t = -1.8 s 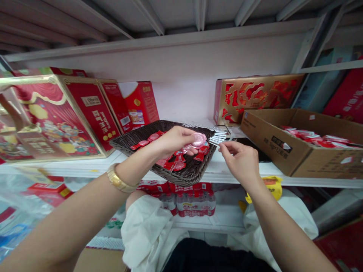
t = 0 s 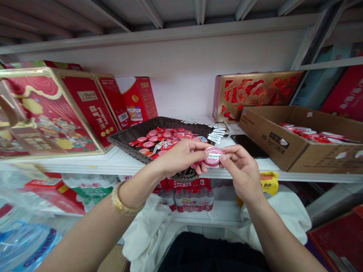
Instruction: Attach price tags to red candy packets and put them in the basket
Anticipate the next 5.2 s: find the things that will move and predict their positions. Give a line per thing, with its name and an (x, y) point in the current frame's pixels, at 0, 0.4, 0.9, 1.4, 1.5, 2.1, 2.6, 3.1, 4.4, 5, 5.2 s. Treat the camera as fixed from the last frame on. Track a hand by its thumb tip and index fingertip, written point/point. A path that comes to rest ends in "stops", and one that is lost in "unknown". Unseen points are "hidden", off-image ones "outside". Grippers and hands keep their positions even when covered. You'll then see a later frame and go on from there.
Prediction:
red candy packet: (212, 156) (211, 157) (238, 149) (302, 125) hidden hidden hidden hidden hidden hidden hidden
red candy packet: hidden hidden hidden hidden hidden hidden hidden (201, 131) (219, 149) stops
white price tag: (214, 156) (213, 157) (250, 146) hidden hidden hidden hidden hidden hidden hidden hidden
white price tag: hidden hidden hidden hidden hidden (213, 138) (212, 139) (221, 138) (224, 150) stops
left hand: (216, 157)/(224, 155) (213, 157)/(222, 155) (225, 151)/(226, 149) (268, 103)/(272, 96) (238, 107)/(242, 102) (197, 145)/(199, 138) (200, 147)/(199, 146) (206, 136)/(208, 136) (228, 154)/(233, 153) (223, 153)/(233, 152) (223, 153)/(233, 151)
right hand: (220, 156)/(221, 153) (221, 156)/(221, 154) (257, 148)/(259, 144) (332, 115)/(335, 113) (320, 119)/(317, 119) (219, 144)/(219, 141) (219, 142)/(217, 142) (228, 141)/(227, 140) (226, 151)/(227, 145) stops

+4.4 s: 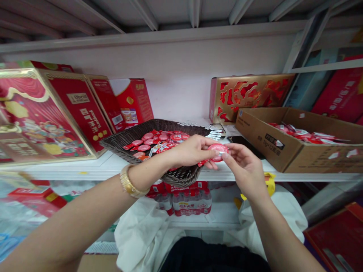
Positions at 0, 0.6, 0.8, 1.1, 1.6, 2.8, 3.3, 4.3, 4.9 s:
red candy packet: hidden hidden hidden hidden hidden hidden (185, 127) (215, 146) (216, 147)
white price tag: hidden hidden hidden hidden hidden (212, 139) (210, 137) (219, 147) (219, 149)
left hand: (225, 158)/(230, 156) (220, 156)/(230, 154) (220, 157)/(230, 153) (219, 157)/(230, 154) (215, 156)/(228, 153) (183, 144)/(186, 140) (188, 133)/(190, 130) (220, 146)/(222, 141) (223, 150)/(223, 143)
right hand: (223, 154)/(224, 148) (225, 155)/(226, 150) (225, 155)/(226, 150) (225, 154)/(226, 150) (228, 154)/(233, 150) (221, 142)/(220, 142) (216, 139)/(213, 140) (224, 150)/(222, 147) (224, 148)/(224, 146)

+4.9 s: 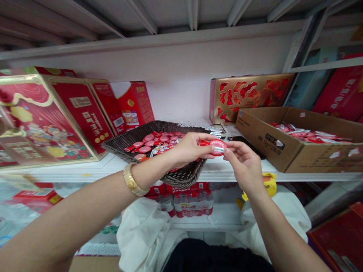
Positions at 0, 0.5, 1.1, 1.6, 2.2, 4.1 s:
red candy packet: (216, 147) (216, 147) (216, 147) (218, 147) (302, 115) hidden
white price tag: (219, 150) (219, 149) (218, 149) (219, 145) (305, 113) hidden
left hand: (223, 150)/(223, 144) (220, 151)/(223, 143) (221, 152)/(223, 144) (220, 151)/(223, 142) (291, 117)/(289, 106) unknown
right hand: (224, 149)/(224, 147) (222, 150)/(224, 147) (224, 149)/(226, 147) (223, 149)/(227, 146) (312, 116)/(323, 108) (216, 141)/(214, 142)

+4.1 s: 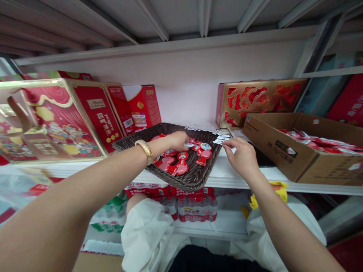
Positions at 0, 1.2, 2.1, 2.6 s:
white price tag: (219, 141) (224, 150) (226, 152) (227, 154)
right hand: (224, 145)/(222, 147) (234, 155)/(230, 153) (232, 155)/(231, 149) (236, 154)/(233, 151)

